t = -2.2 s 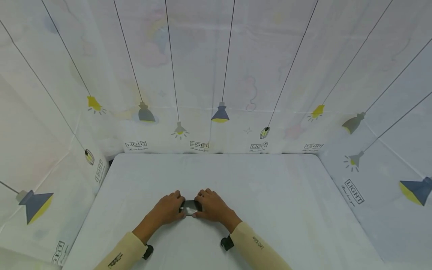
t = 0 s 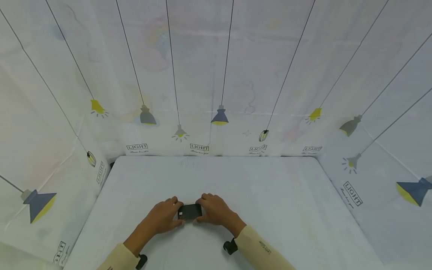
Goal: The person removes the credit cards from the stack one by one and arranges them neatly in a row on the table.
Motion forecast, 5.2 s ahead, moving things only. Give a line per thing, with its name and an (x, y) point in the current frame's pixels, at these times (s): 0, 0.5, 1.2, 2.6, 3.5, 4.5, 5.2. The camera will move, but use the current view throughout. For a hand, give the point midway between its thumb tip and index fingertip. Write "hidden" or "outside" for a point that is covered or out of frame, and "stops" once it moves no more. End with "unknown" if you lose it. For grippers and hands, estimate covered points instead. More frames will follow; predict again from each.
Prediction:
black credit card: (190, 211) (189, 214) (186, 219) (174, 229) (167, 234) stops
left hand: (190, 213) (188, 215) (185, 221) (174, 229) (167, 233) stops
right hand: (202, 211) (200, 212) (199, 218) (189, 227) (183, 231) (180, 233) (179, 233)

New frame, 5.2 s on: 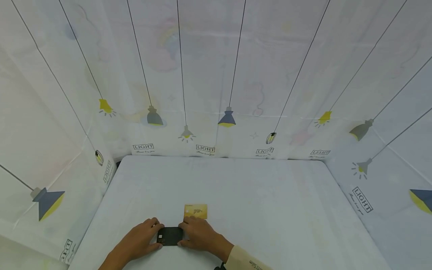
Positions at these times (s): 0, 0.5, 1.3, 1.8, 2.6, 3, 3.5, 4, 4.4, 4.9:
left hand: (169, 235) (169, 235) (170, 236) (170, 236) (170, 236) (170, 236) (170, 236) (172, 235) (175, 231) (178, 225)
right hand: (185, 235) (185, 236) (185, 236) (185, 236) (185, 237) (185, 236) (185, 236) (193, 229) (201, 223) (205, 218)

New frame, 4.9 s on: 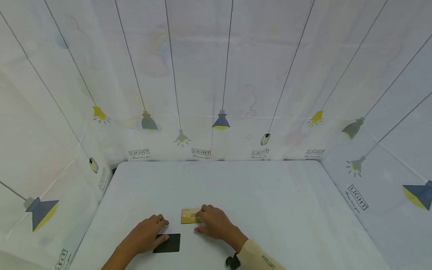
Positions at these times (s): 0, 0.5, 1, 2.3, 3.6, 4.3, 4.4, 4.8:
left hand: (175, 229) (180, 225) (182, 220) (191, 215) stops

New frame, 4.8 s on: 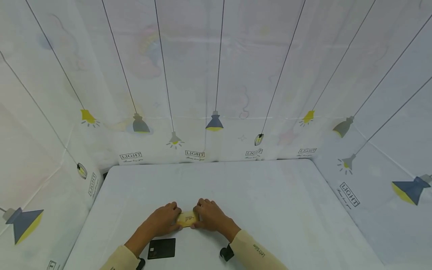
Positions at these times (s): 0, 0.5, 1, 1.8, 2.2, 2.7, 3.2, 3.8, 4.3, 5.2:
gold credit card: (188, 219) (187, 218) (187, 218) (188, 220) (187, 221) (187, 222) (188, 223) (189, 223) (190, 224) (191, 227)
left hand: (188, 218) (188, 217) (188, 217) (188, 218) (187, 219) (187, 221) (187, 222) (188, 223) (189, 224) (190, 228)
right hand: (199, 218) (198, 217) (199, 217) (199, 218) (199, 219) (199, 220) (199, 221) (201, 222) (202, 222) (203, 225)

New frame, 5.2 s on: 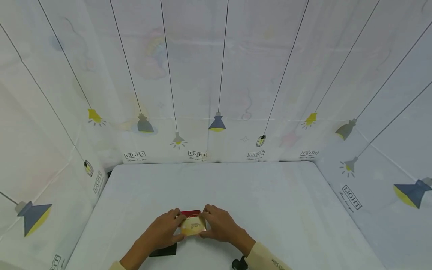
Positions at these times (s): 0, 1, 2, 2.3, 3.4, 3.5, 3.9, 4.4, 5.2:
gold credit card: (193, 226) (194, 231) (195, 237) (194, 238) (193, 242) stops
left hand: (192, 227) (193, 231) (193, 236) (193, 237) (192, 241) stops
right hand: (205, 224) (205, 230) (205, 235) (205, 235) (205, 240) stops

